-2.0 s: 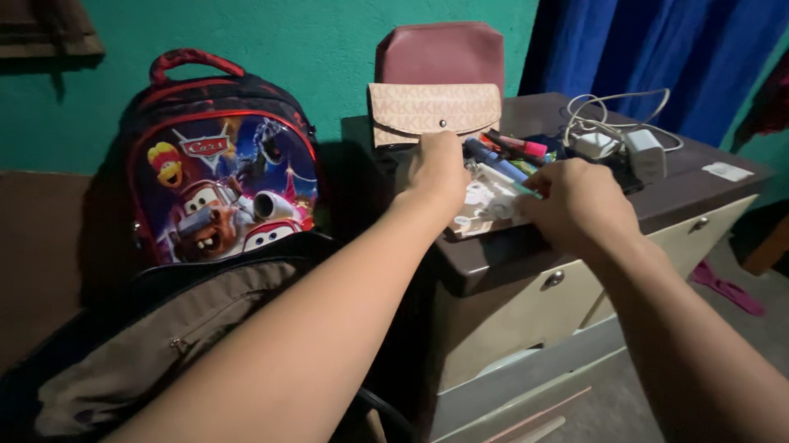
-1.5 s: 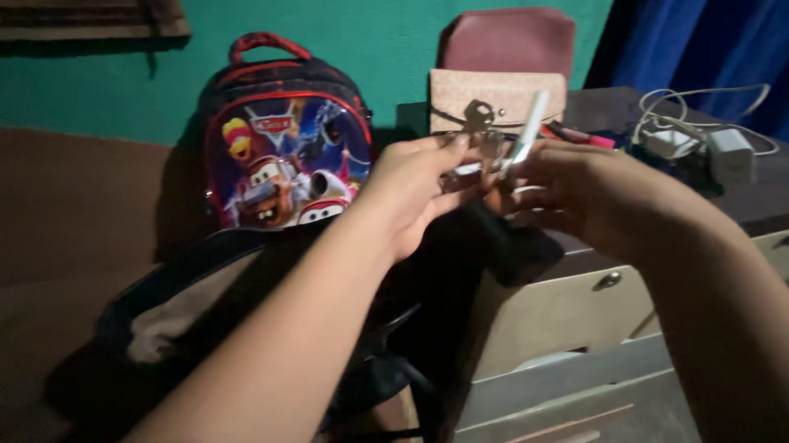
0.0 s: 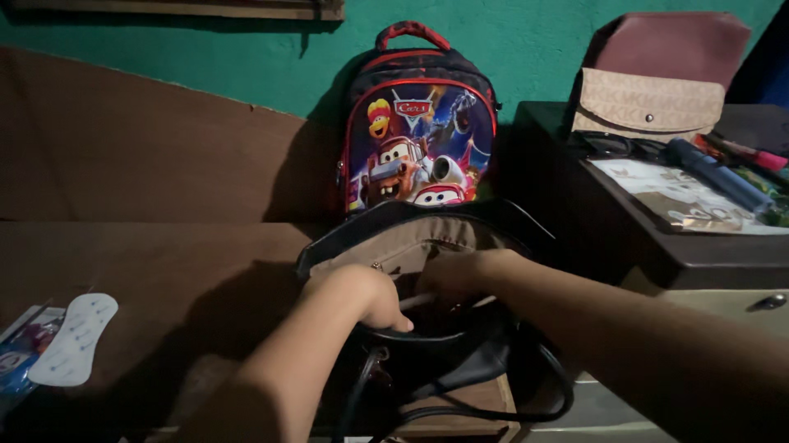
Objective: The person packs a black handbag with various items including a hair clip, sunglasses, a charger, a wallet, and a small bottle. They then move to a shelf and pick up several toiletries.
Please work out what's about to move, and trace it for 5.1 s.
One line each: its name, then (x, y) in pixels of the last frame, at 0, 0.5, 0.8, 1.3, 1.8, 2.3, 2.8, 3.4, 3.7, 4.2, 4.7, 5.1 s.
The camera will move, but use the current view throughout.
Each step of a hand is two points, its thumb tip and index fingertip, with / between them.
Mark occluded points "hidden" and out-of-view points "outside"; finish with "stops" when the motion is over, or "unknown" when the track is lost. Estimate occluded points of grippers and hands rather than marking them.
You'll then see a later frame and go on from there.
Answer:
blue cosmetic tube: (720, 176) (720, 176) (720, 176) (665, 153) (597, 225) (430, 288) hidden hidden hidden hidden hidden hidden
dark brown makeup pencil: hidden hidden hidden hidden hidden hidden hidden (619, 177) (619, 177) (586, 186) (461, 214) hidden
black eyeliner pen: hidden hidden hidden hidden (725, 188) (725, 188) hidden hidden hidden (625, 170) (481, 209) hidden
left hand: (407, 330)/(381, 308) (428, 286)/(407, 287) (524, 203)/(515, 215) (668, 139)/(663, 170) (598, 218)/(589, 222) (398, 321)/(373, 293) (505, 224)/(478, 228) (631, 154)/(629, 170) (631, 155)/(625, 176) (592, 173)/(594, 189) (479, 239)/(472, 244) (386, 300)/(393, 290)
right hand: (441, 309)/(431, 303) (510, 212)/(496, 193) (686, 195)/(702, 182) (708, 165)/(686, 192) (610, 249)/(592, 268) (459, 287)/(439, 278) (604, 158)/(598, 142) (657, 173)/(644, 173) (665, 171)/(726, 156) (612, 210)/(613, 213) (483, 263)/(475, 262) (478, 299)/(478, 286)

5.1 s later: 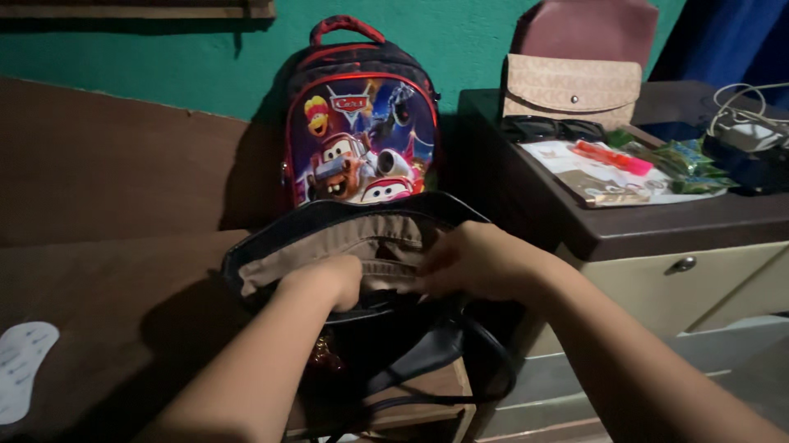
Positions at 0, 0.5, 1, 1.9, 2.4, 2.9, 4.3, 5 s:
red and pink lip gloss: (613, 158) (613, 158) (595, 124) hidden hidden hidden hidden hidden
green candy packets: (678, 162) (678, 162) (678, 162) (678, 162) (678, 162) (625, 138) (658, 128) (596, 53)
left hand: (339, 301)/(347, 290) (487, 167)/(484, 176) (560, 127)/(562, 142) (324, 305)/(327, 297) (535, 142)/(540, 134) (563, 138)/(576, 131) (623, 158)/(626, 137) (569, 92)/(579, 60)
right hand: (422, 290)/(424, 277) (586, 150)/(595, 131) (580, 144)/(563, 160) (400, 239)/(402, 240) (651, 137)/(658, 126) (604, 157)/(616, 137) (629, 163)/(631, 151) (595, 97)/(590, 90)

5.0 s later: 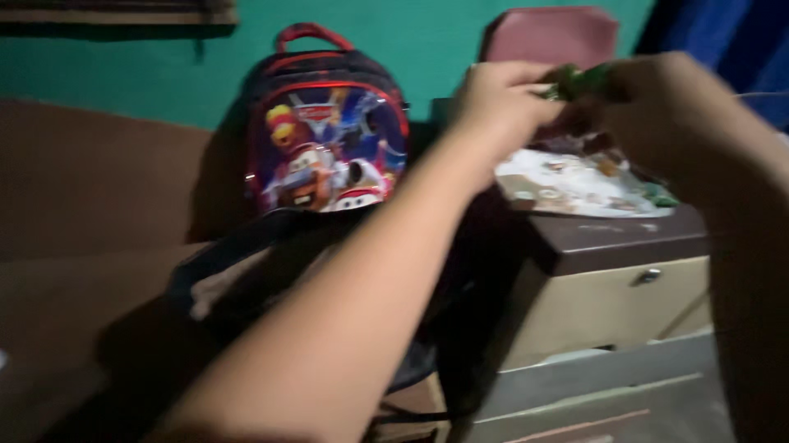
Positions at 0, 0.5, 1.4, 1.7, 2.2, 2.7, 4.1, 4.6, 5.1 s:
green candy packets: (574, 84) (335, 302) hidden hidden hidden hidden hidden hidden hidden
small teal wrapped candy: (657, 194) (636, 183) (610, 168) (499, 162) hidden hidden hidden hidden hidden
bunch of slim makeup tubes: (600, 153) (600, 153) (600, 153) (600, 153) (600, 153) (600, 153) (584, 166) (586, 116) (370, 232)
left hand: (558, 113)/(568, 81) (347, 303)/(349, 287) (530, 204)/(528, 185) (490, 144)/(494, 146) (310, 254)/(311, 250) (310, 294)/(304, 290) (555, 157)/(563, 147) (570, 140)/(570, 143) (398, 249)/(403, 234)
right hand: (584, 119)/(578, 111) (362, 308)/(361, 306) (617, 175)/(631, 163) (510, 167)/(501, 169) (325, 266)/(322, 250) (336, 301)/(326, 287) (560, 144)/(570, 169) (588, 119)/(580, 126) (419, 226)/(396, 237)

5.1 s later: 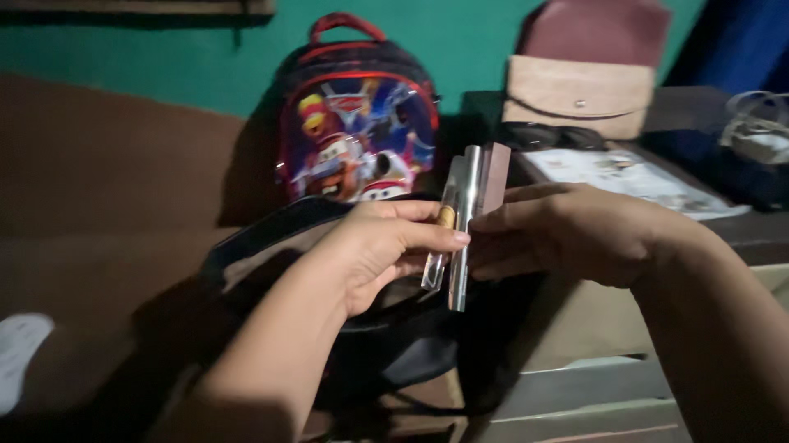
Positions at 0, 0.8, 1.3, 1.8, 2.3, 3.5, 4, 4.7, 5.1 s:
bunch of slim makeup tubes: (464, 221) (337, 234) hidden hidden hidden hidden hidden hidden hidden
black sunglasses: (552, 135) (552, 135) (552, 135) (552, 135) (559, 124) (389, 198) (321, 260) hidden hidden
left hand: (461, 240)/(463, 224) (357, 285)/(354, 256) (340, 331)/(312, 307) (522, 105)/(526, 96) (515, 133)/(524, 112) (355, 216)/(325, 143) (275, 270)/(279, 254) (303, 306)/(305, 305) (454, 219)/(426, 239)
right hand: (486, 215)/(455, 226) (345, 270)/(346, 257) (387, 315)/(368, 303) (620, 129)/(624, 121) (599, 128)/(604, 140) (480, 173)/(475, 198) (385, 264)/(379, 254) (365, 310)/(362, 276) (581, 178)/(618, 167)

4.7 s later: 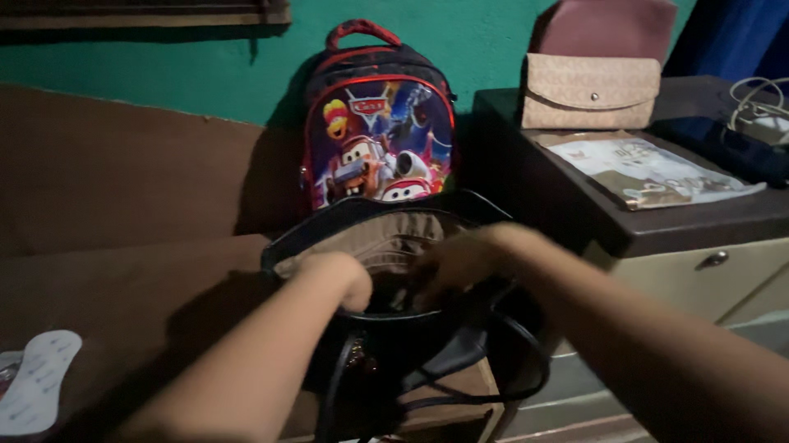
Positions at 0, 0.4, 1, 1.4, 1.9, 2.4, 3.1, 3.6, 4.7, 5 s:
white and gold face mask packet: (641, 170) (641, 170) (572, 165) (501, 148) (391, 222) (383, 270) (363, 271) (346, 271) stops
large white charger with cable: outside outside outside outside outside outside outside outside (746, 117) (589, 219)
left hand: (348, 311)/(346, 311) (500, 215)/(470, 237) (534, 196)/(523, 168) (447, 216)/(428, 197) (356, 303)/(366, 257) (323, 317)/(348, 318) (599, 155)/(601, 166) (704, 147)/(703, 156) outside/(632, 19) (518, 131)/(505, 132)
right hand: (421, 309)/(405, 278) (611, 171)/(639, 158) (644, 166)/(628, 157) (546, 174)/(528, 165) (459, 210)/(426, 194) (421, 255)/(400, 252) (783, 76)/(775, 67) outside (735, 46)/(703, 84) (554, 149)/(519, 175)

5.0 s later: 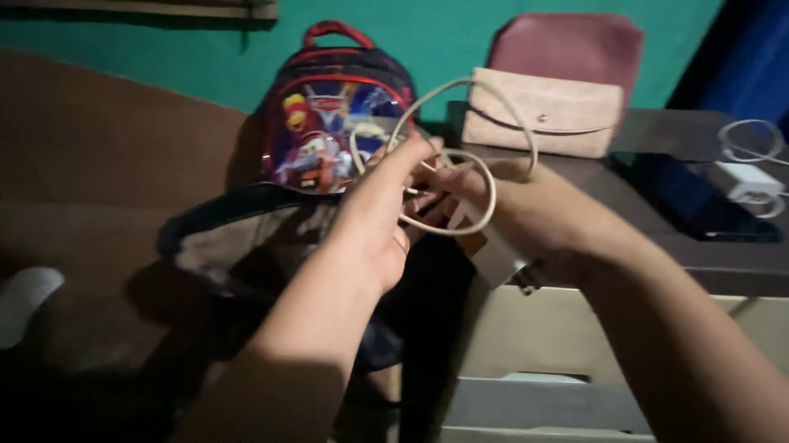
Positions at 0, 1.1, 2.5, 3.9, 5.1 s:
large white charger with cable: (496, 252) (411, 249) (326, 278) (326, 278) hidden
small white charger with cable: (746, 182) (746, 182) (746, 182) (781, 120) (340, 201)
left hand: (428, 145)/(427, 145) (256, 195)/(276, 207) (352, 148)/(325, 163) (670, 227)/(675, 206) (278, 248)/(293, 239)
right hand: (445, 168)/(424, 192) (298, 209)/(327, 246) (500, 99)/(487, 114) (743, 156)/(770, 109) (354, 241)/(314, 199)

